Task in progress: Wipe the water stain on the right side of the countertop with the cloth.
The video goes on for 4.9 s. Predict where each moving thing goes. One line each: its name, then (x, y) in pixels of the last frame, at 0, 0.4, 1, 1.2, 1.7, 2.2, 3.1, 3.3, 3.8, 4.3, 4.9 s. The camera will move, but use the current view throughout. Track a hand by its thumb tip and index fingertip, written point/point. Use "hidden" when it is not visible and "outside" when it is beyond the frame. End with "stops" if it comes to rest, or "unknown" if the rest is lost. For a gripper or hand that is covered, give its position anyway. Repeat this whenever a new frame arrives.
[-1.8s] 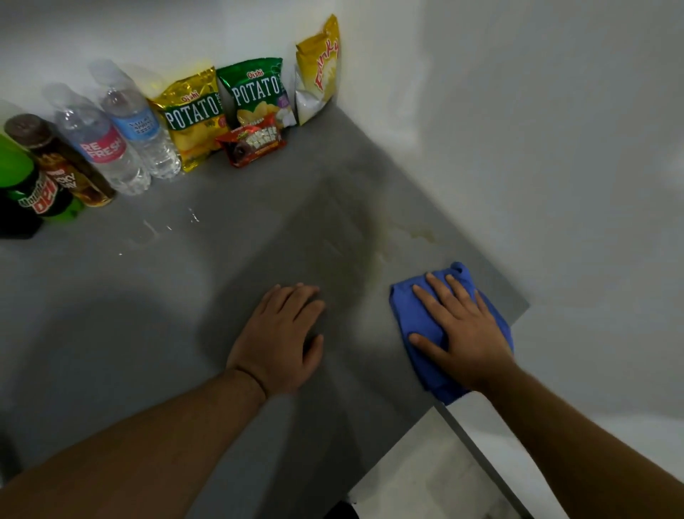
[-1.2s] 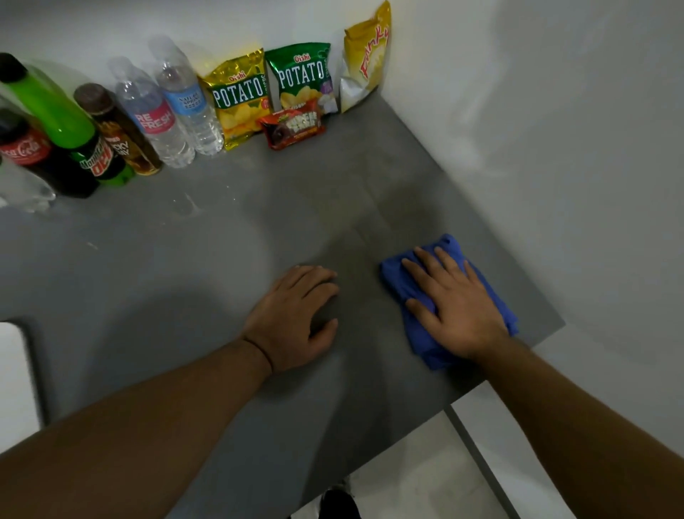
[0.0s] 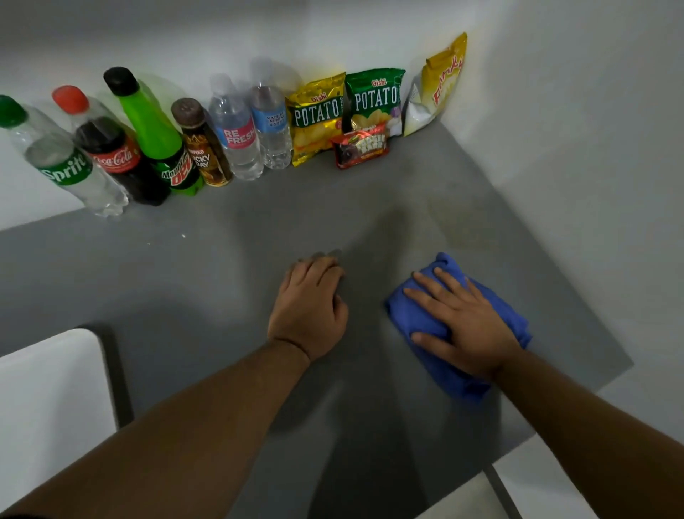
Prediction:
blue cloth: (456, 324) (415, 330) (422, 306) (426, 271) (419, 251) (407, 231) (404, 226) (424, 209) (434, 195) (440, 191) (448, 183)
left hand: (333, 298)/(334, 277) (333, 291)/(333, 276) (327, 264)/(332, 256) (318, 237)/(323, 222) (323, 232)/(323, 214) (322, 231)/(322, 216) stops
right hand: (416, 333)/(409, 288) (371, 339)/(368, 295) (384, 318)/(378, 273) (384, 264)/(389, 228) (381, 238)/(386, 207) (373, 225)/(370, 195) (373, 226)/(366, 197) (390, 194)/(394, 168) (401, 185)/(405, 159) (403, 178)/(413, 153) (413, 173)/(420, 149)

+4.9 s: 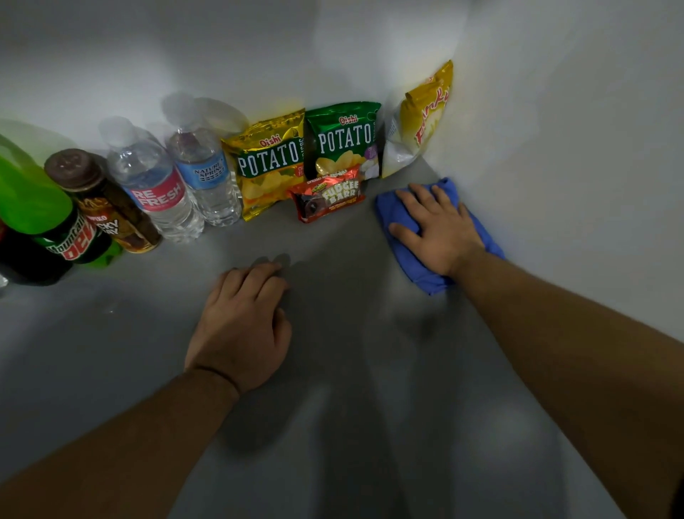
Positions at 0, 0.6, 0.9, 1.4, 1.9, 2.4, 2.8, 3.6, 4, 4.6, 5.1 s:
blue cloth: (435, 234) (449, 249) (469, 279) (473, 301) (459, 342) (498, 369) (556, 411) (567, 485) (609, 477) outside outside
left hand: (276, 312)/(279, 292) (277, 313)/(278, 292) (277, 313)/(278, 291) (279, 314)/(279, 291) (281, 317)/(278, 292) (347, 354)/(325, 317) (406, 453)/(396, 403) (412, 451)/(396, 399) (410, 450)/(395, 399) (330, 509)/(322, 477) outside
right hand: (393, 223)/(400, 191) (406, 249)/(405, 212) (421, 256)/(438, 224) (421, 280)/(439, 244) (404, 333)/(415, 284) (443, 358)/(458, 308) (500, 386)/(514, 337) (504, 474)/(510, 403) (553, 452)/(561, 389) outside/(459, 475) outside

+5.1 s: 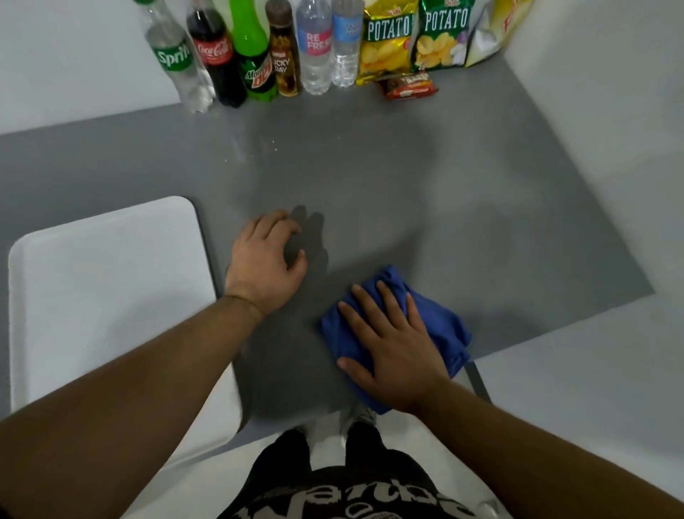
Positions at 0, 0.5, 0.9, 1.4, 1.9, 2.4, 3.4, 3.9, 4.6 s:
blue cloth: (394, 336) (312, 319) (283, 232) (271, 159) (347, 148) (419, 155) (492, 125) (411, 217) (427, 291)
left hand: (300, 254)/(294, 235) (219, 229)/(219, 214) (201, 213)/(210, 200) (207, 189)/(205, 170) (272, 187)/(267, 161) (314, 173)/(297, 158) (315, 176)/(293, 157) (311, 174)/(295, 163) (310, 277)/(309, 259)
right hand: (339, 356)/(345, 302) (260, 325)/(261, 284) (242, 228)/(245, 196) (233, 150)/(229, 124) (311, 135)/(315, 109) (384, 144)/(391, 118) (456, 107)/(476, 87) (365, 209)/(380, 176) (389, 283)/(396, 248)

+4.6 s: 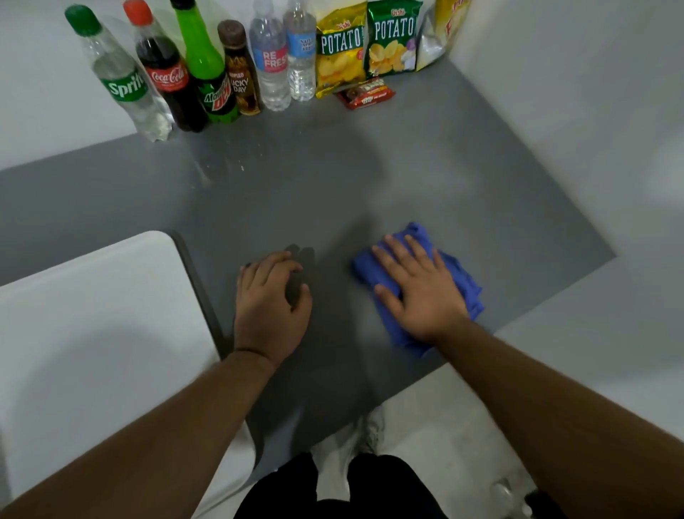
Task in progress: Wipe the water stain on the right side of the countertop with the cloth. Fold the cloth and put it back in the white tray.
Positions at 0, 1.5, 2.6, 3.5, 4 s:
blue cloth: (417, 287) (345, 388) (145, 424) (178, 477) (175, 482)
left hand: (301, 291)/(297, 273) (309, 366)/(301, 339) (26, 491)/(46, 475) (93, 512)/(94, 508) outside/(77, 502)
right hand: (379, 285)/(380, 250) (367, 382)/(354, 341) (246, 402)/(185, 396) (237, 428)/(219, 394) (253, 441)/(247, 422)

